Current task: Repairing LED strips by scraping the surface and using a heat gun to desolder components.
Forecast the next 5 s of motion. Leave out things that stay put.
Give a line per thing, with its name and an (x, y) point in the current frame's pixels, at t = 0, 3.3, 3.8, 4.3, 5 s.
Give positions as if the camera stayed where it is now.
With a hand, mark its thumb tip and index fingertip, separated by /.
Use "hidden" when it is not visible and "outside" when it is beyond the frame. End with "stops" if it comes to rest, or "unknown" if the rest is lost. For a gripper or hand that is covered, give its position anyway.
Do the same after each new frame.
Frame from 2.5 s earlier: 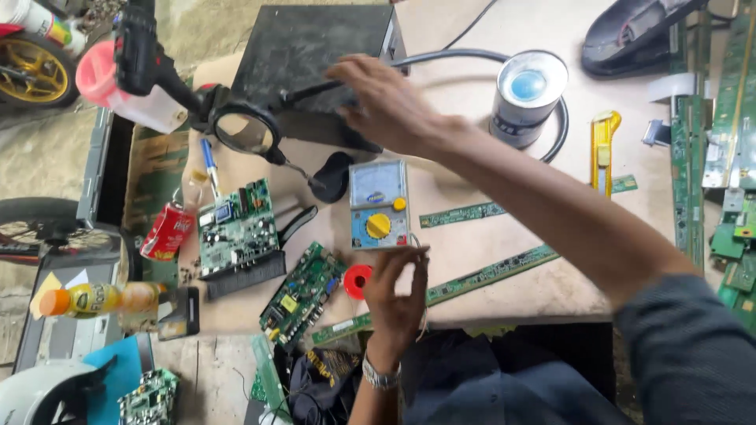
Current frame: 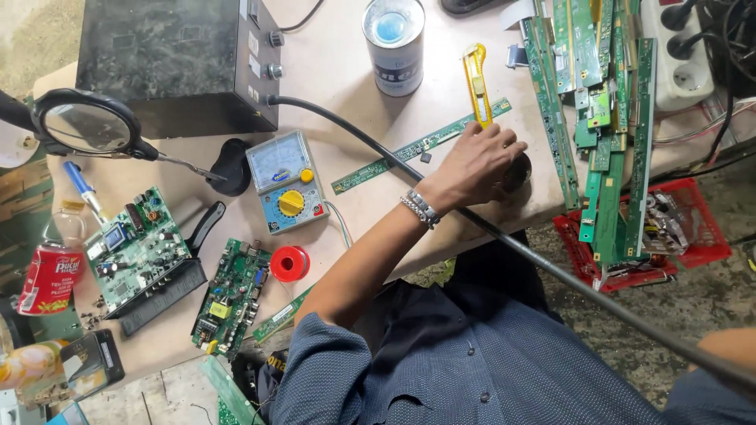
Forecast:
black hot air gun: hidden (595, 141) (545, 51) (584, 196) (643, 195)
long green circuit strip with white label: (281, 319) (281, 319) (281, 319) (281, 319) (381, 255)
round tin of solder scraps: (510, 172) hidden (513, 112) stops
left hand: (503, 194)/(521, 143) (615, 175)/(659, 130) (499, 108)/(471, 39) (552, 207)/(544, 191) (430, 220)/(416, 197)

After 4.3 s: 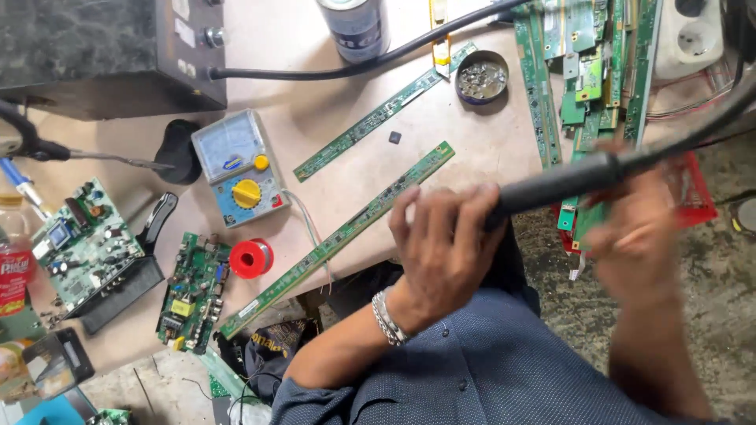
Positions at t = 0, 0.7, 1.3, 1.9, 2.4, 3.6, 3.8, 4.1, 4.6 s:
black hot air gun: (537, 191) (608, 180) (545, 174) (483, 170) (495, 174) (469, 189) stops
long green circuit strip with white label: (337, 240) (321, 224) (314, 231) (307, 228) (315, 237) (322, 237) stops
left hand: (499, 208)/(489, 191) (381, 212)/(363, 187) (382, 211)/(362, 184) (367, 204)/(349, 183) (373, 224)/(349, 193) stops
right hand: (600, 194)/(619, 136) (653, 174)/(637, 157) (572, 168)/(561, 146) (484, 176)/(496, 147) (512, 179)/(506, 143) (455, 183)/(461, 166) stops

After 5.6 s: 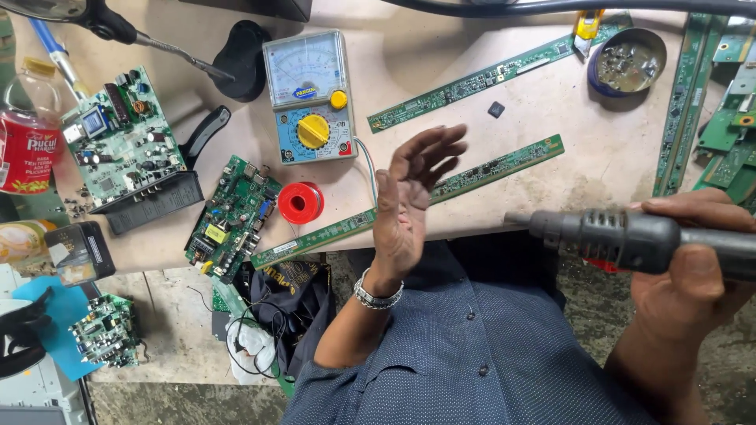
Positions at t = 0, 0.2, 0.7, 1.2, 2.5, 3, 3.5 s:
black hot air gun: (656, 242) (640, 218) (604, 200) hidden hidden hidden (653, 208)
long green circuit strip with white label: (408, 203) (408, 203) (402, 200) (385, 211) (417, 204) (433, 200) (391, 124)
left hand: (398, 166)/(447, 136) (444, 190)/(436, 156) (456, 194)/(448, 166) (393, 212)/(385, 198) (437, 211)/(428, 187) (452, 195)/(453, 168) (423, 135)/(426, 108)
right hand: (685, 245)/(668, 214) (647, 215)/(646, 190) (587, 189)/(595, 171) unknown

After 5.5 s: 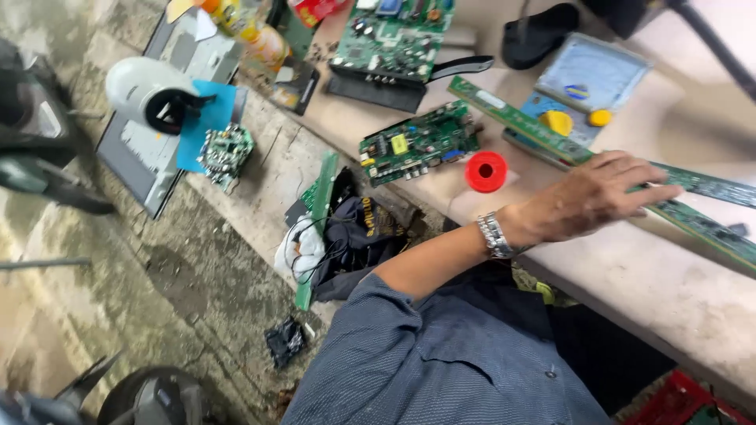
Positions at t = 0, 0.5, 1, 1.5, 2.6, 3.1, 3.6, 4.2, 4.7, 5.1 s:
black hot air gun: (0, 0) outside outside outside outside outside outside outside outside outside
long green circuit strip with white label: (614, 179) (638, 198) (668, 191) (716, 227) (690, 250) (683, 241) (674, 238) (666, 236) stops
left hand: (637, 196)/(676, 187) (630, 220)/(664, 193) (640, 214)/(683, 191) (681, 244)/(716, 220) (685, 268)/(710, 235) (676, 262)/(692, 232) stops
right hand: (736, 285)/(739, 286) outside outside outside outside outside outside outside outside outside

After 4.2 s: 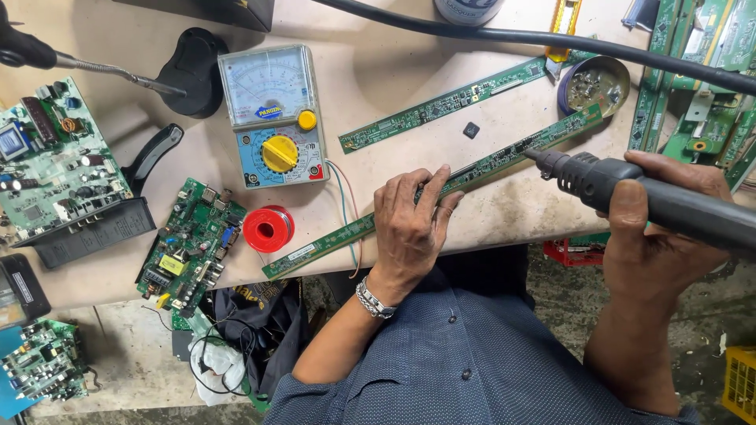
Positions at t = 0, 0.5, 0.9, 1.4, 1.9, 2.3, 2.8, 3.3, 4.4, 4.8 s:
black hot air gun: (644, 196) (630, 193) (637, 194) (645, 199) (652, 191) (663, 196) (673, 198) (689, 192) (639, 141) (648, 150)
yellow utility knife: (563, 29) (563, 29) (563, 29) (563, 29) (563, 29) (563, 29) hidden hidden (417, 122) (415, 120)
left hand: (458, 191)/(446, 168) (458, 193)/(444, 168) (457, 193)/(444, 172) (451, 199)/(440, 176) (448, 199)/(434, 173) (516, 126)/(512, 104) outside (643, 12)/(638, 18) (462, 120)/(460, 125) (466, 127)/(461, 114)
right hand: (627, 182)/(635, 157) (615, 182)/(627, 156) (623, 183)/(637, 156) (650, 195)/(663, 167) (635, 183)/(647, 156) (631, 181)/(641, 153) (636, 177)/(646, 157) (648, 169)/(655, 149) (605, 127)/(615, 114) (624, 133)/(627, 116)

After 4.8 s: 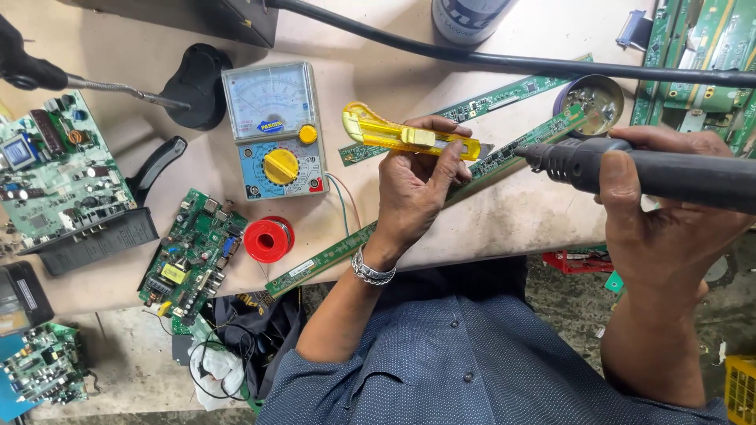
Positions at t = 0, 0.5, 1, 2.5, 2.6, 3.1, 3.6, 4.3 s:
black hot air gun: (638, 171) (650, 180) (653, 181) (638, 172) (638, 172) (632, 173) (631, 166) (619, 158)
yellow utility knife: (413, 136) (427, 142) (437, 142) (440, 143) (440, 143) (437, 144) (398, 179) (417, 218)
left hand: (462, 144)/(458, 131) (474, 154)/(469, 138) (481, 155)/(474, 139) (490, 158)/(481, 139) (490, 158)/(482, 139) (485, 157)/(480, 139) (442, 168)/(439, 151) (443, 200)/(431, 178)
right hand: (615, 155)/(619, 137) (628, 166)/(634, 144) (630, 167)/(637, 146) (602, 157)/(608, 145) (601, 157)/(607, 146) (602, 159)/(608, 146) (589, 151)/(603, 140) (581, 139)/(593, 135)

